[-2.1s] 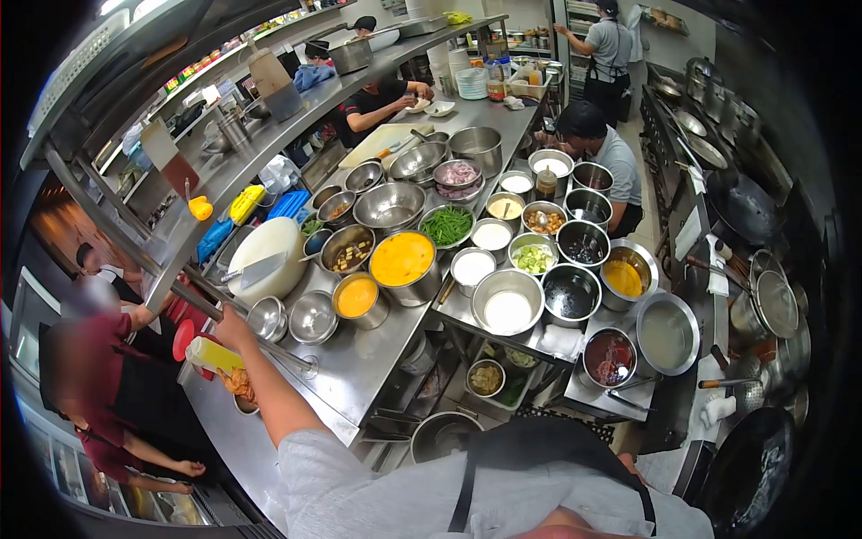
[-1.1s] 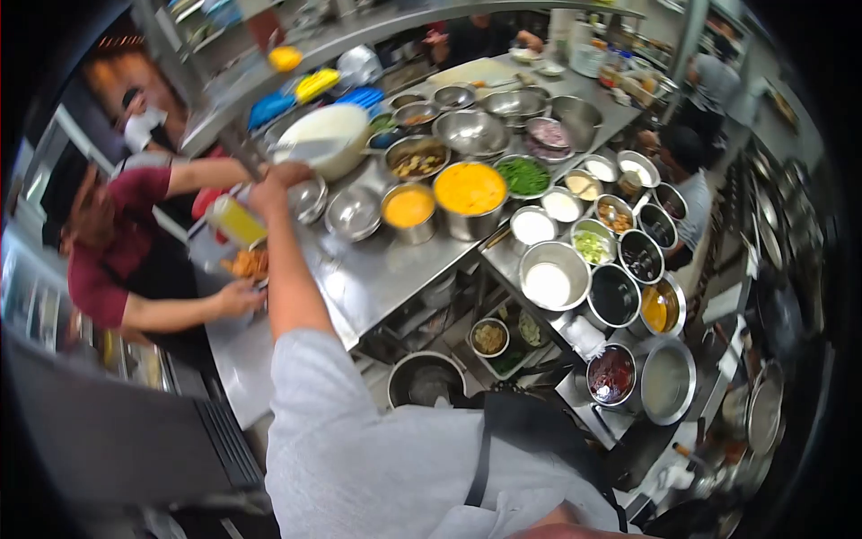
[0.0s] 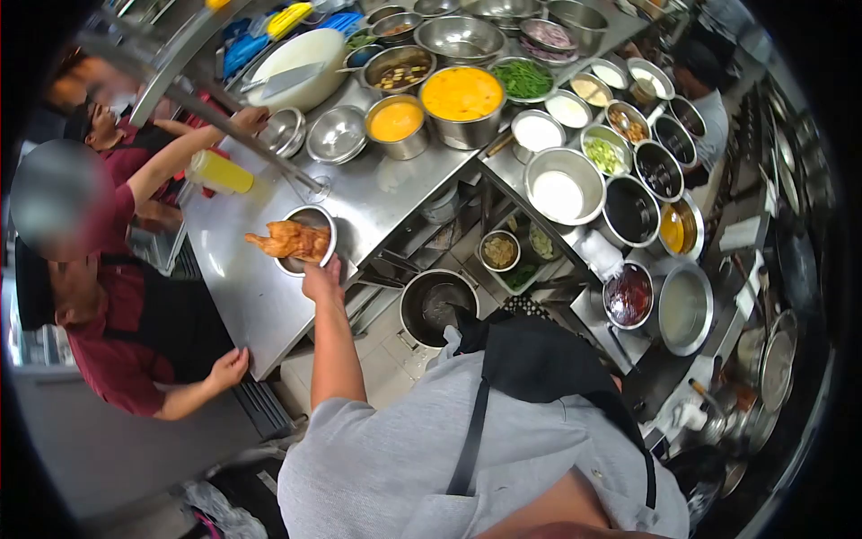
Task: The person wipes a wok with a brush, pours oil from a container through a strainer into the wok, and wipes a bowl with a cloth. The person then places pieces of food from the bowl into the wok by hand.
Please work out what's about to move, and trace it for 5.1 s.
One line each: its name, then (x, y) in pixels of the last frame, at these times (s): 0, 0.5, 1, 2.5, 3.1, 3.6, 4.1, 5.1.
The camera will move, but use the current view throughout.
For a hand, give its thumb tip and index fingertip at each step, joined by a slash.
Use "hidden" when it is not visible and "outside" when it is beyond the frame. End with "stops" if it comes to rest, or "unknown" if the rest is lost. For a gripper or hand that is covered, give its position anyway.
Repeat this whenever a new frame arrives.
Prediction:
steel bowl with fried chicken: (304, 241) (353, 209) (364, 221) stops
black wok: (698, 478) (698, 478) (698, 478) (683, 523) (686, 513) (685, 514) (681, 514) (676, 508)
bamboo wok brush: hidden (571, 528) (571, 528) (571, 528) outside (678, 503) (688, 484) (598, 529)
left hand: (312, 256)/(318, 252) (362, 226)/(370, 230) (439, 262)/(433, 264) (654, 517)/(658, 508) (661, 511)/(664, 505) (662, 501)/(670, 512) (661, 501)/(672, 511) (623, 422)/(625, 413)
right hand: (592, 379)/(593, 380) (590, 389)/(590, 398) (565, 429)/(562, 437) outside outside (675, 511)/(673, 515) (684, 500)/(684, 504) (578, 502)/(583, 494)

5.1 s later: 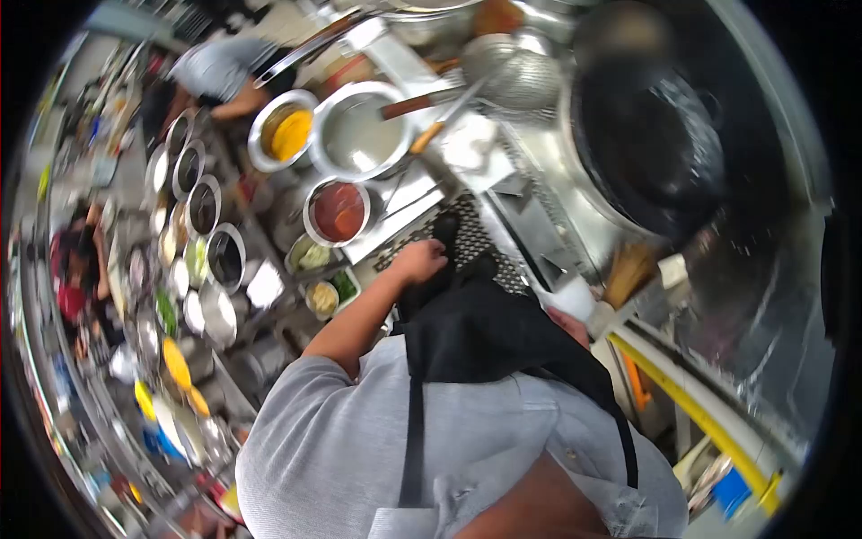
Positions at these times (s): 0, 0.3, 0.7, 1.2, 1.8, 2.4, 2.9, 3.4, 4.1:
white cloth: (265, 283) (265, 283) (265, 283) (264, 284) (354, 244) (471, 188) (449, 107) (438, 113) (525, 74)
left hand: (443, 261)/(440, 248) (389, 297)/(384, 286) (255, 297)/(265, 301) (251, 291)/(252, 297) (307, 233)/(323, 230) (446, 194)/(450, 179) (444, 115)/(459, 100) (435, 106)/(453, 89) (385, 38)/(403, 48)
right hand: (549, 321)/(548, 305) (539, 302)/(538, 289) (510, 310)/(516, 300) (403, 248)/(406, 227) (365, 265)/(339, 219) (497, 154)/(481, 141) (441, 93)/(452, 75) (439, 79)/(456, 64) (532, 40)/(551, 62)

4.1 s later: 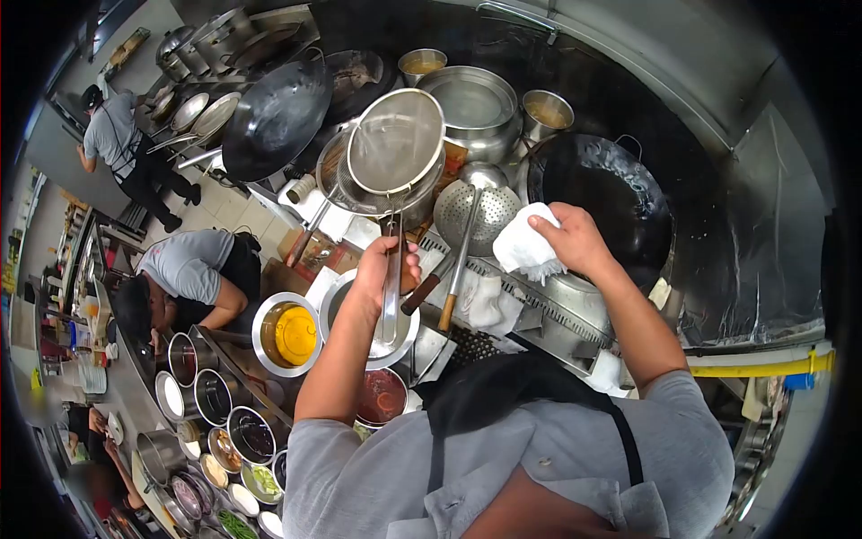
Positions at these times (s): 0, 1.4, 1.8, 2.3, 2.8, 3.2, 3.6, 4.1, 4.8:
white cloth: (528, 243) (438, 187) (429, 175) (477, 140) (678, 169) (727, 213) (730, 219) (719, 208) (714, 211)
stacked pair of mesh strainers: (395, 144) (261, 218) (263, 252) (291, 228) (513, 162) (613, 192) (632, 199) (629, 204) (627, 217)
steel oil pot: (401, 205) (389, 174) (381, 174) (412, 134) (623, 153) (690, 210) (694, 220) (685, 213) (681, 216)
left hand: (394, 243)/(413, 248) (323, 346)/(321, 341) (333, 373)/(328, 370) (351, 356)/(347, 352) (509, 296)/(506, 298) (602, 284)/(599, 290) (629, 290)/(625, 298) (633, 291)/(629, 300) (633, 300)/(630, 309)
right hand: (534, 219)/(548, 227) (424, 175)/(428, 180) (416, 157)/(420, 159) (464, 118)/(465, 122) (671, 142)/(670, 146) (721, 189)/(722, 192) (725, 200)/(727, 200) (710, 181)/(715, 177) (705, 184)/(708, 179)

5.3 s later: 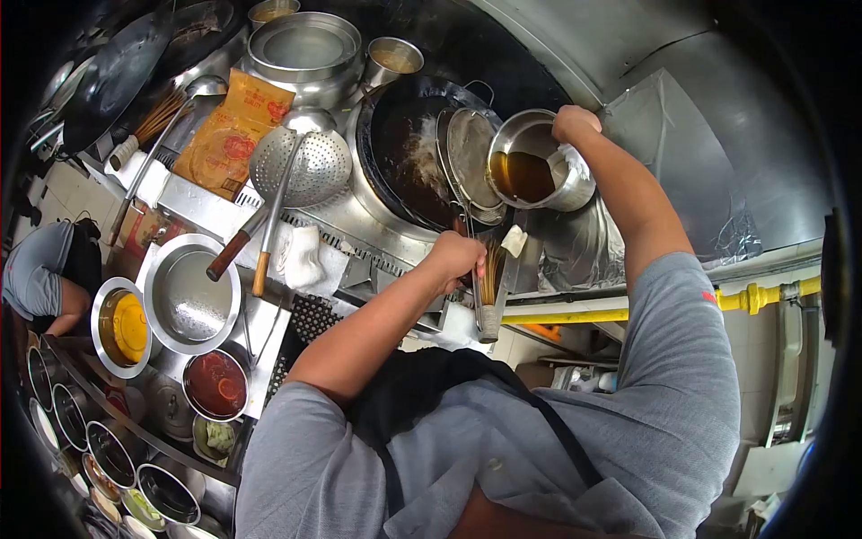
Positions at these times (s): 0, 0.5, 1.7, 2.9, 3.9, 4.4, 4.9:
white cloth: (564, 160) (596, 141) (386, 19) hidden (581, 103) (351, 56) (261, 99)
stacked pair of mesh strainers: (474, 160) (453, 128) (413, 134) (488, 121) (422, 116) (408, 133) (349, 105)
steel oil pot: (539, 160) (543, 130) (313, 29) (537, 109) (519, 90) (292, 49) (210, 124)
left hand: (484, 248)/(481, 258) (454, 216)/(447, 226) (382, 223)/(374, 233) (485, 194)/(482, 197) (401, 203)/(393, 212) (377, 216)/(365, 225) (303, 214)/(293, 224)
right hand: (565, 130)/(566, 124) (588, 115)/(592, 120) outside (554, 60)/(552, 61) (574, 79)/(576, 83) (334, 32)/(336, 36) (233, 75)/(255, 83)

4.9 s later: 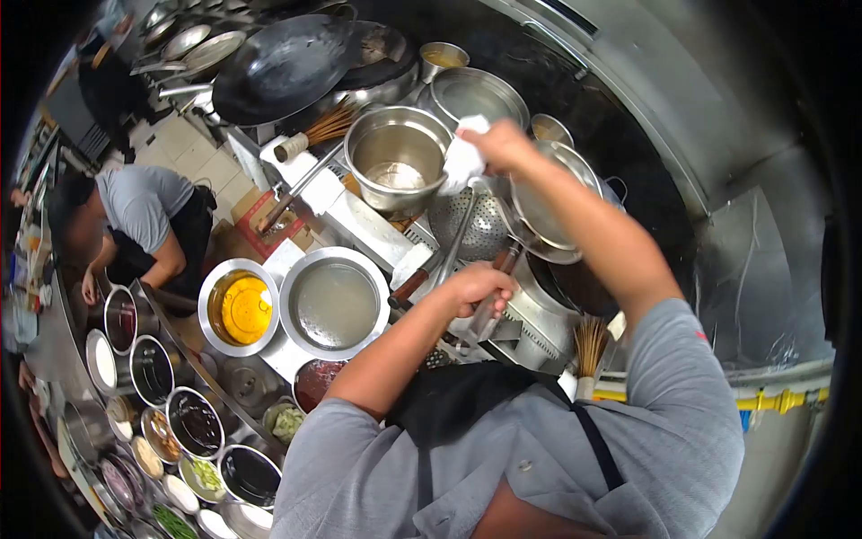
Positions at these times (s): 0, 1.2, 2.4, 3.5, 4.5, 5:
white cloth: (463, 158) (428, 433) (304, 486) stops
stacked pair of mesh strainers: (552, 199) (392, 124) stops
steel oil pot: (399, 158) (393, 181) stops
steel bowl of battered food: hidden outside outside outside outside (522, 412)
left hand: (515, 284)/(505, 290) (436, 484)/(420, 472) outside outside outside (488, 428)/(492, 419)
right hand: (461, 135)/(472, 147) (437, 460)/(422, 458) (495, 394)/(494, 387) (461, 391)/(464, 384) outside (552, 427)/(549, 422)

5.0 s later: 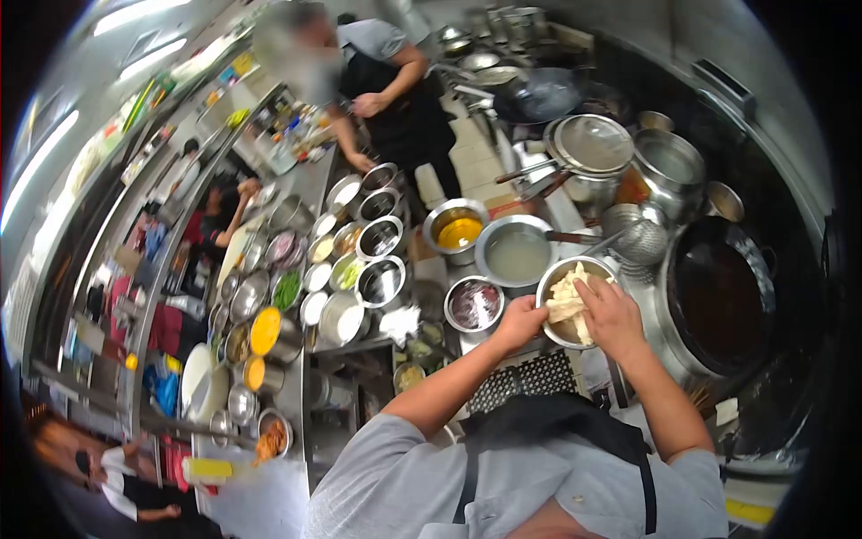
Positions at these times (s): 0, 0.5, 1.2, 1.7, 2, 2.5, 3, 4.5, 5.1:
steel bowl of battered food: (576, 302) (677, 310) (593, 318) (594, 330) (618, 348) (625, 336) (608, 347) (621, 349) (629, 351)
battered food piece: hidden hidden hidden hidden hidden hidden (605, 334) (688, 291) (688, 291)
left hand: (549, 310)/(556, 309) (656, 307)/(659, 310) (562, 326)/(568, 324) (567, 333)/(575, 334) (589, 344)/(597, 345) (597, 336)/(604, 336) (583, 348)/(590, 349) (596, 352)/(598, 353) (603, 357)/(606, 358)
right hand: (587, 308)/(583, 285) (691, 292)/(691, 278) (727, 287)/(727, 286) (602, 346)/(609, 306) (635, 347)/(633, 327) (720, 317)/(717, 304) (610, 351)/(617, 328) (709, 346)/(716, 346) (634, 367)/(649, 358)

